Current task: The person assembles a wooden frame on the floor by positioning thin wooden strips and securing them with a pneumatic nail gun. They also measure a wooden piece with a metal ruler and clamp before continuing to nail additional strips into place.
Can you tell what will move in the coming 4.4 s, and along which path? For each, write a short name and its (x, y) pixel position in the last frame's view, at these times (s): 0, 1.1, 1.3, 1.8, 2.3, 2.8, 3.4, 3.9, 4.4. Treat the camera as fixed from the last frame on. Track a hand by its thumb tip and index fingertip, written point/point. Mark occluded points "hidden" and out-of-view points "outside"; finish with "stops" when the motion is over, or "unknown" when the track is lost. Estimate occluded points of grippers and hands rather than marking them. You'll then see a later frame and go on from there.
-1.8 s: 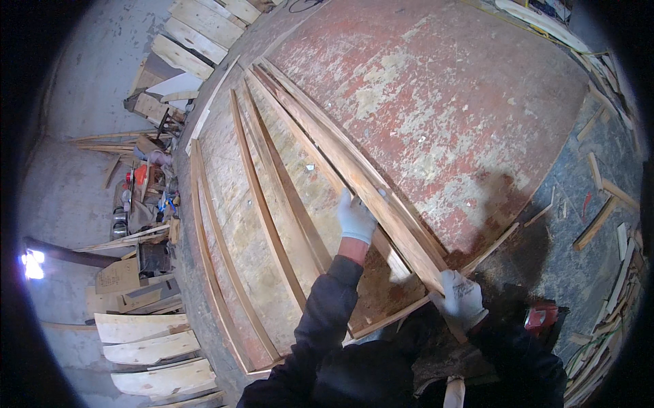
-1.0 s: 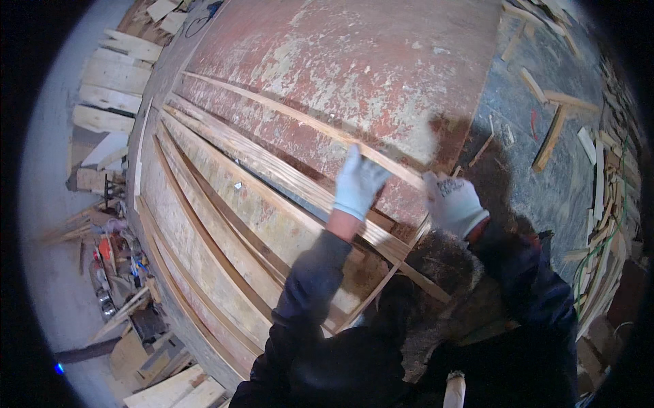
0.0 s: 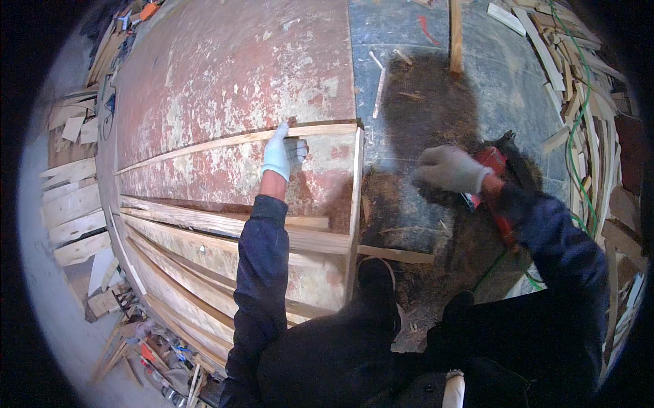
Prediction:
long thin wooden strip: (240, 139) (225, 149) (225, 151) (224, 151) (231, 141) (220, 143) (208, 143) (234, 138) (238, 136)
wooden frame with end rail: (353, 250) (336, 258) (336, 257) (336, 251) (338, 245) (331, 253) (329, 254) (337, 238) (340, 235)
left hand: (284, 121)/(297, 132) (260, 134)/(273, 147) (261, 140)/(261, 152) (307, 150)/(307, 130) (318, 137)/(321, 121) (231, 155)/(223, 135) (240, 143)/(236, 135) (295, 143)/(295, 120) (323, 140)/(334, 123)
right hand: (418, 173)/(423, 169) (335, 219)/(344, 219) (340, 221)/(346, 221) (336, 205)/(344, 202) (336, 201)/(345, 196) (331, 173)/(341, 141) (334, 146)/(324, 122) (335, 162)/(345, 127) (331, 196)/(347, 173)

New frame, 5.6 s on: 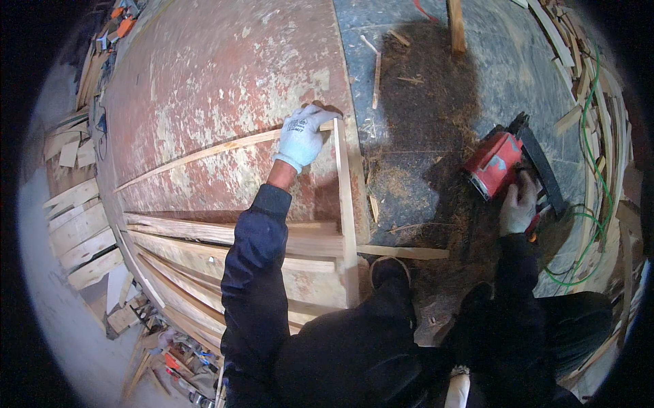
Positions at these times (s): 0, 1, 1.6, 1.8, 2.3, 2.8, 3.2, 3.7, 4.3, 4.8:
red pneumatic nail gun: (508, 169) (491, 145) (415, 157) (416, 156) (412, 154) (413, 152) (413, 152) (411, 151) (410, 155) (408, 156)
left hand: (319, 134)/(334, 117) (324, 131)/(335, 115) (324, 132)/(335, 118) (325, 130)/(335, 116) (324, 130)/(336, 116) (322, 131)/(334, 117) (324, 129)/(334, 104) (294, 137)/(289, 121) stops
right hand: (512, 184)/(523, 169) (501, 159)/(491, 160) (427, 163)/(428, 174) (427, 163)/(427, 174) (424, 158)/(427, 172) (422, 158)/(427, 171) (422, 158)/(423, 170) (423, 155)/(427, 171) (423, 162)/(424, 173) (422, 161)/(424, 178)

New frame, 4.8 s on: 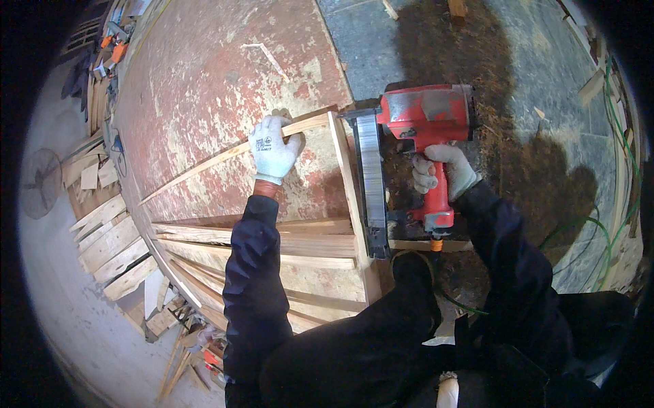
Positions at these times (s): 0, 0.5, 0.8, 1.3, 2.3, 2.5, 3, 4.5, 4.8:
red pneumatic nail gun: (417, 143) (417, 143) (431, 138) (433, 135) (442, 123) (442, 123) (442, 129) (436, 148) (435, 151)
wider grained wooden strip: (227, 236) (227, 236) (227, 236) (227, 236) (214, 217) (231, 187) (228, 166) (233, 163) (233, 162)
left hand: (293, 133)/(287, 125) (294, 133)/(287, 124) (297, 131)/(289, 124) (275, 188)/(256, 176) (260, 200)/(269, 186) (270, 175)/(278, 163) (258, 150)/(264, 141) (260, 150)/(268, 145) (264, 149)/(271, 144)
right hand: (433, 147)/(437, 165) (431, 150)/(431, 163) (441, 139)/(436, 146) (411, 151)/(410, 128) (313, 214)/(302, 185) (387, 139)/(393, 108) (459, 129)/(451, 125) (454, 149)/(459, 167) (452, 152)/(456, 169)

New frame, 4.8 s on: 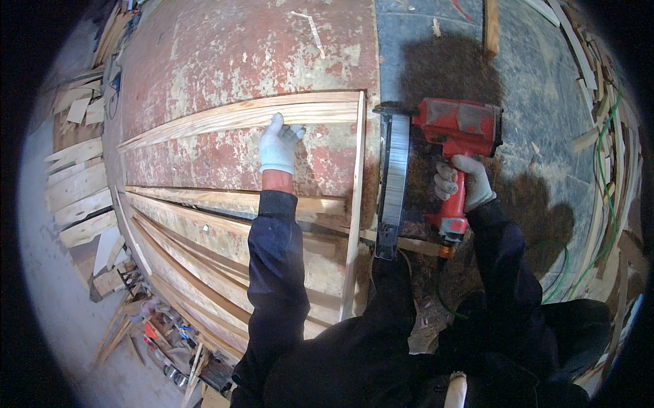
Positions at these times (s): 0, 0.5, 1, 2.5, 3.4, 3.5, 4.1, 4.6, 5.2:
red pneumatic nail gun: (448, 151) (443, 149) (439, 153) (438, 161) (461, 119) (464, 117) (464, 109) (458, 99) (437, 177)
wider grained wooden strip: (240, 118) (240, 118) (240, 118) (241, 117) (173, 191) stops
wooden frame with end rail: (354, 241) (354, 241) (354, 241) (354, 241) (354, 241) (354, 241) (354, 241) (354, 241) (340, 326)
left hand: (276, 113)/(283, 113) (276, 113)/(284, 113) (276, 113)/(284, 114) (276, 113)/(287, 114) (307, 157)/(311, 154) (303, 191)/(303, 185) (267, 329)/(254, 328) (281, 317)/(283, 318) (289, 317)/(285, 311)
right hand: (460, 157)/(460, 173) (455, 156)/(450, 162) (449, 157)/(450, 175) (449, 166)/(430, 169) (472, 117)/(470, 115) (472, 122)/(468, 117) (468, 108)/(466, 102) (461, 102)/(467, 101) (368, 163)/(377, 138)

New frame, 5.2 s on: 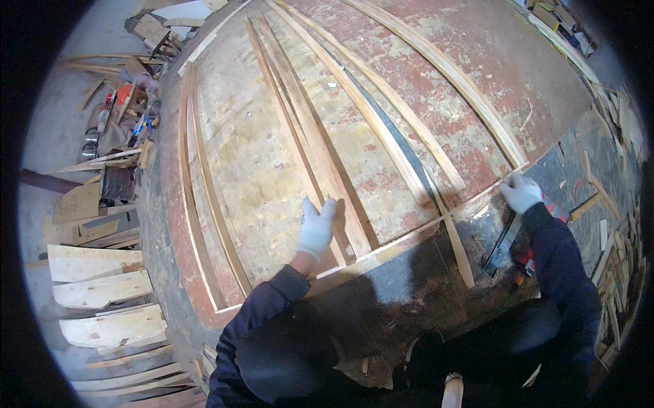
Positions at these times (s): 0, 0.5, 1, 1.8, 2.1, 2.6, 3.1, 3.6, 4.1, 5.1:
red pneumatic nail gun: (533, 233) (533, 233) (533, 233) (533, 233) (533, 233) (533, 233) (536, 229) (541, 228) (519, 244) (456, 279)
rough-edged wooden strip: (383, 87) (362, 73) (329, 79) (253, 138) (266, 152) (271, 153) (283, 150) (284, 163) (286, 165) (288, 130)
long pale wooden strip: (356, 96) (356, 96) (356, 96) (356, 96) (356, 96) (356, 96) (356, 96) (356, 96) (356, 96) (364, 107)
wooden frame with end rail: (376, 252) (361, 261) stops
left hand: (331, 202)/(315, 197) (337, 205)/(325, 196) (303, 205)/(304, 195) (262, 203)/(258, 173) (278, 193)/(290, 175) (286, 193)/(294, 180) (312, 210)/(316, 194) (304, 219)/(311, 207) (305, 219)/(316, 205) (395, 163)/(414, 149)
right hand: (502, 187)/(511, 185) (439, 173)/(452, 166) (380, 171)/(388, 163) (285, 229)/(303, 216) (293, 246)/(300, 237) (447, 165)/(450, 176) (530, 255)/(541, 259) (539, 231)/(539, 231) (526, 244)/(525, 244) (446, 285)/(445, 284)

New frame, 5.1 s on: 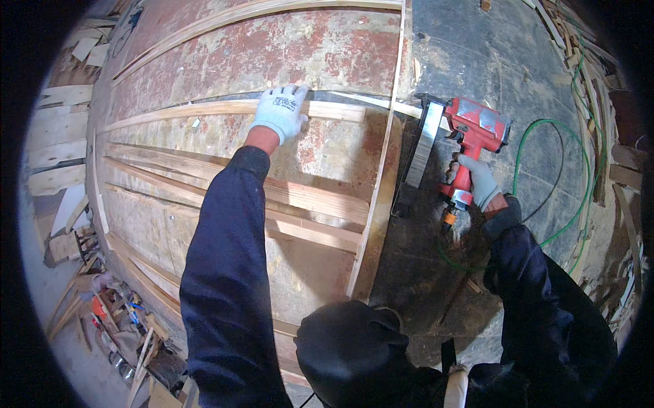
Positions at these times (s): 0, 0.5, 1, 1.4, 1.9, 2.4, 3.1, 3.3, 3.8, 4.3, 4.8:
red pneumatic nail gun: (463, 143) (465, 142) (464, 137) (471, 162) (454, 178) (449, 174) (450, 178) (447, 176) (446, 184) stops
long pale wooden strip: (233, 107) (247, 122) (251, 123) (253, 123) (251, 122) (247, 122) (252, 124) stops
left hand: (304, 114)/(305, 87) (315, 138)/(311, 118) (326, 143)/(333, 121) (324, 143)/(330, 120) stops
right hand: (460, 157)/(458, 156) (460, 155)/(457, 157) (472, 136)/(465, 135) (478, 169)/(474, 171) (456, 184)/(449, 185) (451, 184)/(440, 184) (454, 188)/(440, 187) (451, 188)/(438, 185) (447, 192)/(433, 191) stops

